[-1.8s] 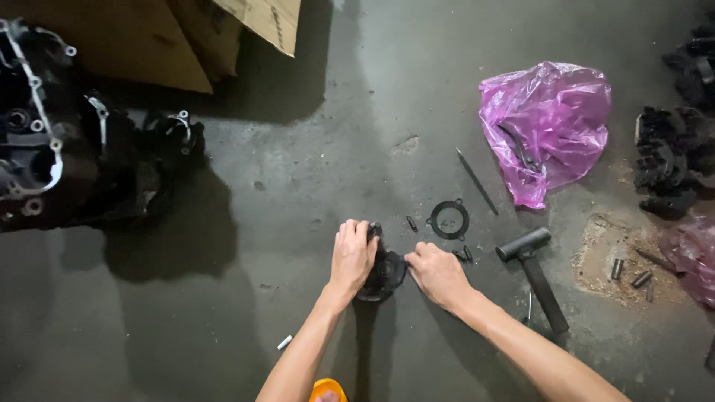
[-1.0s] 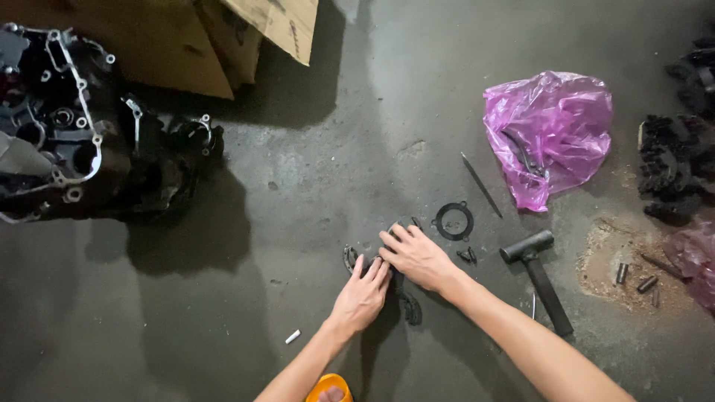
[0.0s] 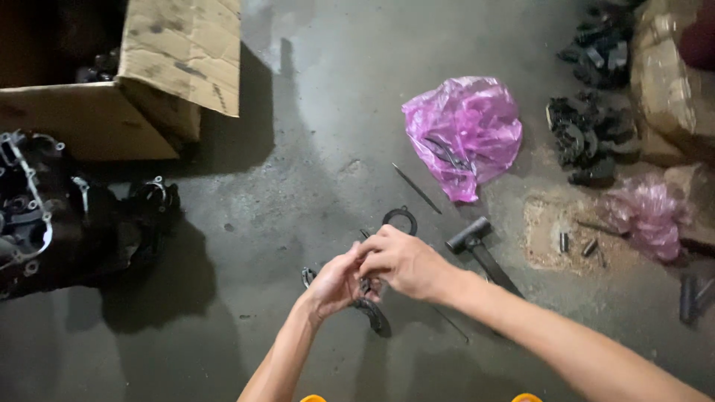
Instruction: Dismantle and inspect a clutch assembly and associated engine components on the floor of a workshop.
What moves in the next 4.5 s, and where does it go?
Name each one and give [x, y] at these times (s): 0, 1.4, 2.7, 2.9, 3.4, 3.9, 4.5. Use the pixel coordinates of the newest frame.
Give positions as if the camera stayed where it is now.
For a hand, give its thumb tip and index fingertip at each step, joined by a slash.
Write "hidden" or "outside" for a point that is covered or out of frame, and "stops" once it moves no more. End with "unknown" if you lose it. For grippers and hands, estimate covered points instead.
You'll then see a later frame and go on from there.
black centrifugal clutch hub assembly: [355, 301] [355, 301] [355, 301] [355, 301] [354, 293] [350, 275] [354, 260]
curved black clutch shoe: [364, 281] [367, 258] [336, 244] [356, 262] [374, 271] [376, 271] hidden
thin metal T-handle wrench: [450, 323] [431, 284] [432, 304] [420, 288] stops
left hand: [356, 244]/[381, 252] [360, 258]/[373, 241] [334, 259]/[333, 237] [354, 272]/[350, 255] [322, 273]/[313, 266] [332, 244]/[319, 236] [344, 270]/[340, 254]
right hand: [369, 269]/[362, 275] [413, 265]/[405, 257] [439, 298]/[441, 298] [412, 284]/[401, 263] [378, 274]/[369, 263] [383, 272]/[386, 269] [383, 272]/[388, 271]

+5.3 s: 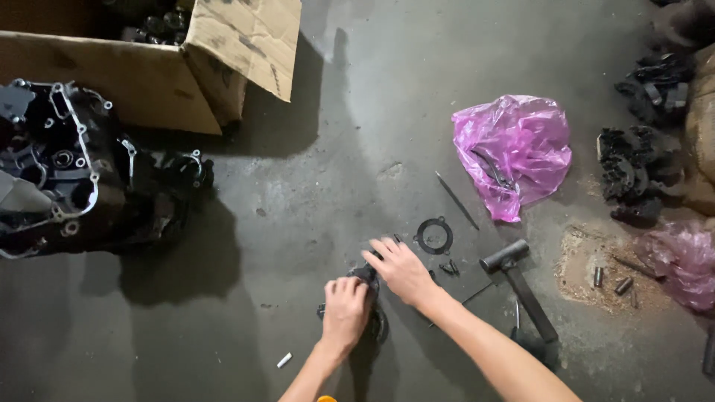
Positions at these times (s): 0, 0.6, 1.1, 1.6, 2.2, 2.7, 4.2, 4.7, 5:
curved black clutch shoe: hidden hidden [383, 269] [379, 283] [368, 268] [373, 281] [382, 296] [369, 283] [411, 317]
thin metal T-handle wrench: [465, 301] [465, 301] [465, 301] [465, 301] [459, 334] [448, 309] [462, 325] [483, 323] [494, 358]
left hand: [368, 297]/[366, 284] [367, 289]/[368, 276] [364, 285]/[371, 274] [381, 293]/[382, 281] [375, 286]/[376, 266] [374, 284]/[372, 265] [387, 310]/[396, 292] [369, 296]/[364, 273] [399, 335]/[403, 303]
right hand: [384, 269]/[367, 250] [389, 273]/[386, 269] [385, 276]/[380, 263] [454, 314]/[446, 305] [455, 342]/[454, 333] [458, 314]/[455, 309] [419, 352]/[432, 353] [468, 306]/[463, 307] [433, 348]/[416, 304]

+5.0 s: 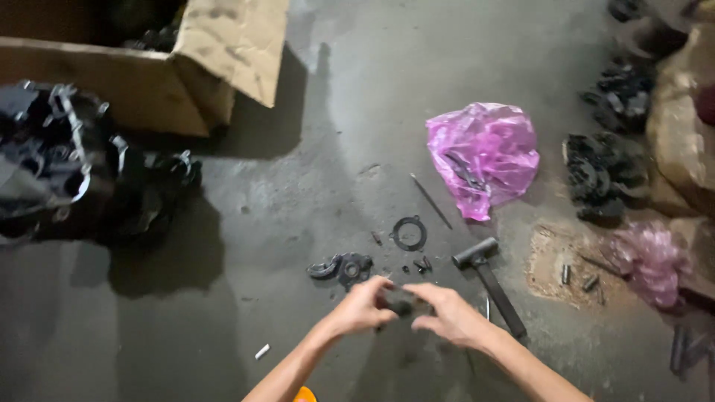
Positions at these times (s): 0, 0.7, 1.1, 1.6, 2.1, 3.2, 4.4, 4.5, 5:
black centrifugal clutch hub assembly: [353, 269] [353, 269] [364, 257] [367, 262] [368, 259] [371, 255] [371, 257] [372, 258] [368, 254]
curved black clutch shoe: [400, 303] [381, 300] [372, 239] [380, 251] [387, 264] [399, 269] stops
small black rubber damper: [406, 269] [406, 269] [406, 269] [406, 269] [406, 269] [406, 269] hidden hidden [422, 253]
small black rubber damper: [421, 271] [421, 271] hidden hidden hidden [431, 263] [383, 242] [385, 242] hidden
left hand: [389, 317]/[393, 290] [385, 306]/[384, 312] [350, 263]/[342, 242] [347, 237]/[348, 233] [368, 277]/[350, 267] [352, 277]/[351, 269] stops
right hand: [419, 329]/[404, 290] [391, 302]/[381, 293] [369, 240]/[370, 237] [381, 251]/[383, 248] [392, 266]/[390, 258] [435, 276]/[432, 267] [385, 250]/[387, 246] [385, 250]/[388, 245] [425, 252]/[421, 242]

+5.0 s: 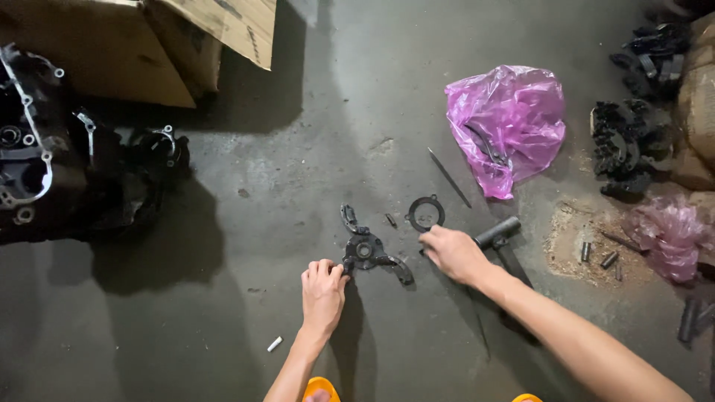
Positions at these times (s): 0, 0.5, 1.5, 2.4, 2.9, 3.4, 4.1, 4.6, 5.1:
small black rubber damper: [423, 250] [396, 241] [364, 228] hidden hidden hidden hidden hidden hidden
left hand: [345, 278]/[342, 270] [346, 278]/[343, 269] [345, 281]/[343, 269] [342, 279]/[341, 270] [350, 278]/[343, 271] [350, 280]/[344, 271] [339, 262]/[328, 243] stops
right hand: [428, 251]/[423, 240] [400, 251]/[393, 237] [374, 235]/[364, 223] [409, 270]/[402, 260] [387, 269]/[380, 262] [371, 274]/[372, 270] [406, 268]/[406, 263] [369, 280]/[364, 268] [378, 272]/[370, 265]

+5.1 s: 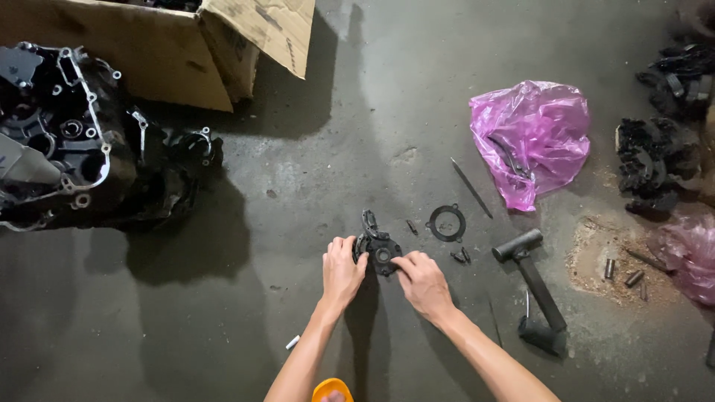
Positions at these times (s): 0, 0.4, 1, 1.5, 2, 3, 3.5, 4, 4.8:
black centrifugal clutch hub assembly: [382, 256] [380, 255] [380, 251] [377, 275] [373, 276] [385, 268] [389, 268] [392, 258] [387, 266]
left hand: [366, 258]/[356, 241] [364, 255]/[356, 238] [365, 252]/[357, 241] [367, 300]/[350, 268] [366, 304]/[350, 276] [377, 299]/[368, 250] [385, 301]/[371, 249] [397, 269]/[392, 265] [377, 297]/[369, 251]
right hand: [400, 270]/[392, 263] [407, 276]/[408, 264] [402, 274]/[406, 266] [396, 247]/[389, 225] [380, 244]/[385, 244] [416, 249]/[421, 244] [412, 259]/[416, 258] [410, 260]/[413, 261] [410, 266]/[412, 270]

